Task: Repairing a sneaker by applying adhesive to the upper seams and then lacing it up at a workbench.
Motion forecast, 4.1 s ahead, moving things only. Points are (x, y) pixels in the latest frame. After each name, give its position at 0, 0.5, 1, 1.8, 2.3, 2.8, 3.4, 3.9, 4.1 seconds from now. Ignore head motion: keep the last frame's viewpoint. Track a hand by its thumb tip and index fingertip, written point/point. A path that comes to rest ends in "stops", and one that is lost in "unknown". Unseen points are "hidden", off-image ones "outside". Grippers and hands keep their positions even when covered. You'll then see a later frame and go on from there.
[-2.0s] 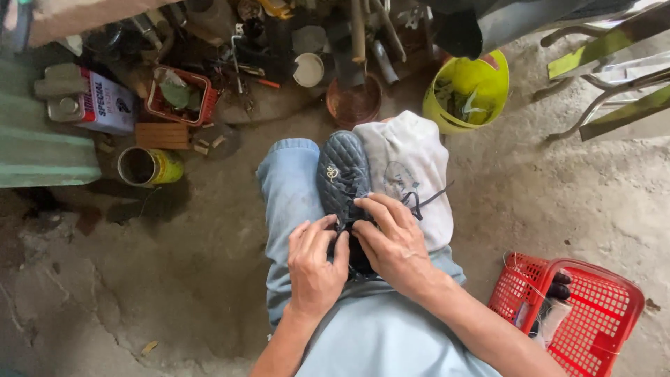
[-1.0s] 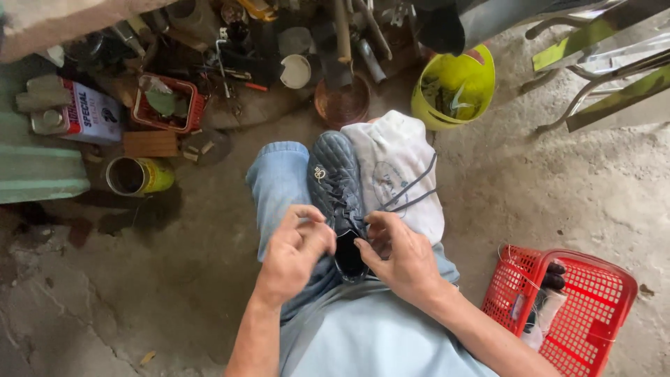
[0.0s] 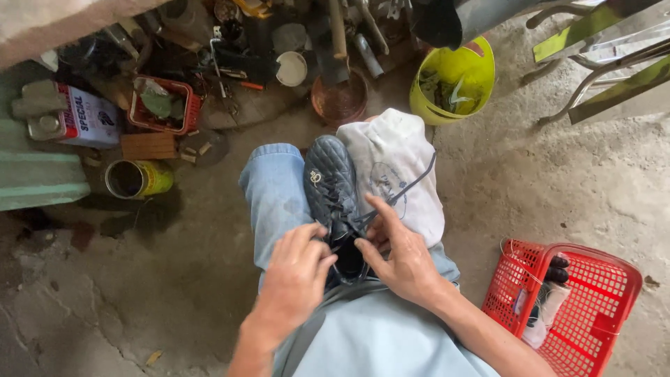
black shoelace: (373, 213) (371, 215) (376, 215) (386, 203) (375, 206) (385, 197) (339, 219) (330, 216) (330, 219)
left hand: (332, 257)/(323, 260) (340, 238)/(339, 241) (341, 253)/(337, 243) (344, 237)/(344, 239) (329, 247)/(330, 250) (213, 234)/(181, 213) (311, 243)/(308, 245) (316, 242)/(315, 240) (313, 242)/(312, 244)
right hand: (360, 243)/(367, 198) (362, 243)/(372, 197) (361, 245)/(367, 230) (356, 226)/(357, 229) (343, 257)/(350, 219) (368, 244)/(365, 200) (372, 235)/(376, 214) (336, 227)/(343, 228) (348, 255)/(352, 252)

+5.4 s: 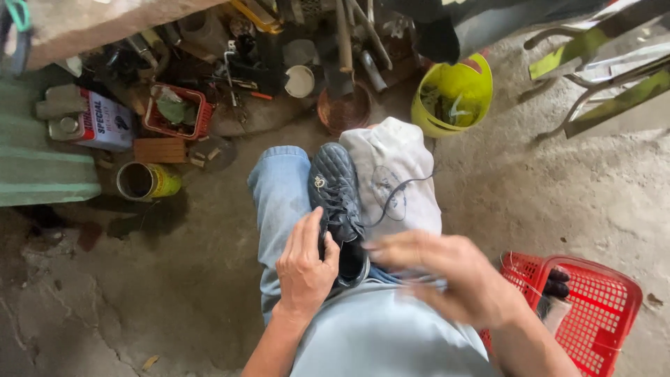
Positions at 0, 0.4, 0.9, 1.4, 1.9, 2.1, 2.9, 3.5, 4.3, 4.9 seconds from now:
black shoelace: (366, 222) (336, 207) (336, 207) (332, 208) (364, 219) (377, 219) (394, 205) (398, 199) (394, 201) (392, 199)
left hand: (322, 233)/(319, 210) (326, 227)/(319, 209) (325, 231)/(333, 221) (332, 239)/(333, 242) (323, 238)/(327, 246) (326, 239)/(331, 248) (331, 237)/(330, 243) (330, 237)/(328, 216) (321, 218)/(328, 217) (326, 226)/(332, 224)
right hand: (400, 289)/(373, 257) (359, 238)/(369, 221) (355, 235)/(359, 215) (360, 225)/(361, 224) (390, 226)/(412, 227) (420, 212)/(437, 226) (464, 167)/(464, 165) (368, 238)/(370, 214) (359, 236)/(357, 216) (361, 234)/(364, 220)

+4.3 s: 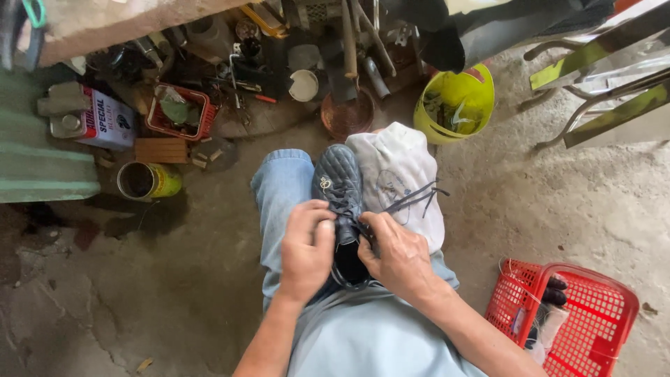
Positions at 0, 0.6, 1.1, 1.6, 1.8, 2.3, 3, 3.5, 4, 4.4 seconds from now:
black shoelace: (398, 204) (396, 202) (392, 204) (403, 202) (398, 205) (398, 206) (357, 214) (352, 215) (362, 212) (357, 209)
left hand: (324, 221)/(332, 220) (330, 229)/(336, 227) (331, 234)/(328, 215) (333, 237)/(342, 213) (332, 236)/(324, 241) (341, 232)/(327, 210) (304, 228)/(298, 201) (273, 215)/(271, 202) (334, 212)/(332, 216) (327, 203)/(328, 203)
right hand: (361, 239)/(360, 219) (364, 237)/(367, 224) (361, 235)/(366, 214) (361, 238)/(370, 197) (360, 239)/(371, 199) (362, 239)/(369, 199) (364, 240)/(369, 198) (364, 239)/(368, 195) (370, 231)/(374, 191) (368, 232)/(371, 191)

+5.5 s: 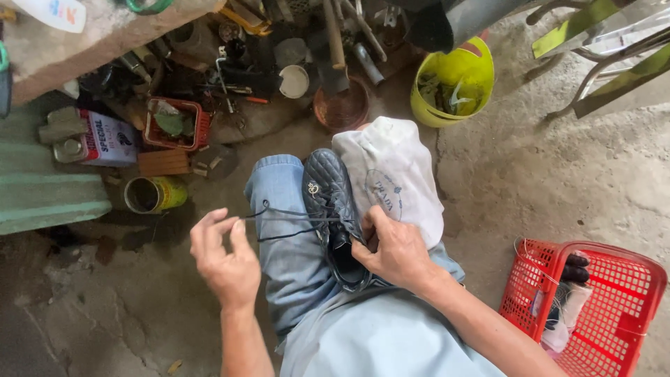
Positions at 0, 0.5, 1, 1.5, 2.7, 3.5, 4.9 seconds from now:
black shoelace: (293, 220) (271, 223) (271, 223) (272, 222) (273, 222) (277, 222) (279, 224)
left hand: (237, 223)/(237, 223) (340, 226)/(332, 214) (344, 232)/(342, 230) (340, 223)/(335, 218) (344, 221)/(342, 219) (352, 235)/(352, 237) (335, 232)/(335, 229)
right hand: (354, 242)/(370, 230) (356, 222)/(353, 216) (351, 230)/(352, 214) (359, 222)/(350, 214) (369, 209)/(362, 205) (367, 221)/(361, 210) (338, 229)/(344, 223)

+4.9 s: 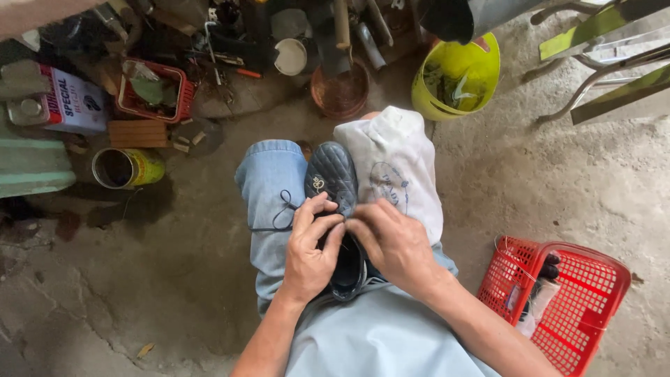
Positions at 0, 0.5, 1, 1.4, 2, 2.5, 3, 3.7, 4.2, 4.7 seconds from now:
black quilted sneaker: (336, 212) (338, 211) (338, 217) (339, 215) (338, 217) (373, 219) (421, 193) (423, 196) (414, 191) (413, 188)
black shoelace: (285, 213) (284, 212) (287, 215) (304, 217) (294, 217) (366, 214) (367, 185) (367, 185) (366, 181) (363, 179)
left hand: (342, 225)/(342, 222) (352, 220)/(350, 219) (330, 241)/(335, 238) (209, 223)/(197, 209) (313, 236)/(315, 235) (350, 236)/(348, 240) (412, 218)/(398, 209) (405, 223)/(391, 201) (386, 208)/(385, 195) (387, 201)/(387, 181)
right hand: (347, 222)/(353, 216) (365, 219)/(362, 217) (355, 239)/(364, 212) (362, 231)/(363, 205) (380, 248)/(363, 262) (489, 211)/(481, 197) (428, 206)/(427, 205) (419, 214)/(424, 199) (404, 208)/(405, 207) (393, 202)/(398, 199)

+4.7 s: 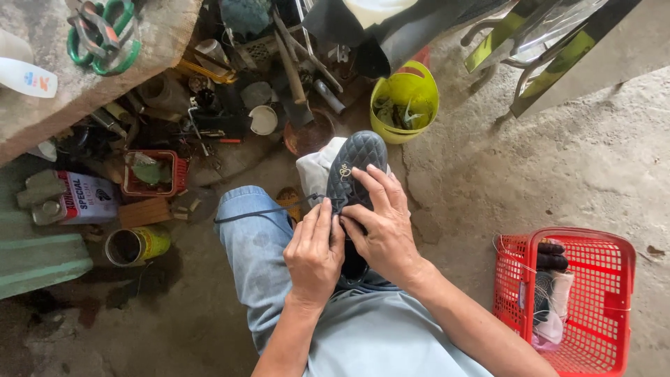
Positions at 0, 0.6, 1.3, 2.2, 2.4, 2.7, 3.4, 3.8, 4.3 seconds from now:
black quilted sneaker: (354, 200) (353, 201) (356, 210) (351, 201) (341, 211) (336, 207) (348, 252) (337, 248) (351, 253)
black shoelace: (306, 200) (303, 208) (344, 208) (327, 173) (327, 173) (327, 173) (367, 225) (310, 210) (360, 229)
left hand: (334, 215)/(329, 198) (329, 212)/(333, 200) (343, 217)/(334, 205) (354, 236)/(345, 210) (363, 244)/(348, 227) (327, 229)/(345, 224) (336, 273)/(338, 266) (331, 267)/(343, 263) (339, 267)/(340, 259)
right hand: (341, 216)/(345, 211) (339, 222)/(342, 216) (466, 183)/(474, 157) (370, 205)/(373, 207) (363, 205)/(367, 214) (391, 204)/(398, 176) (387, 187)/(384, 180) (361, 257)/(349, 255) (420, 176)/(421, 158)

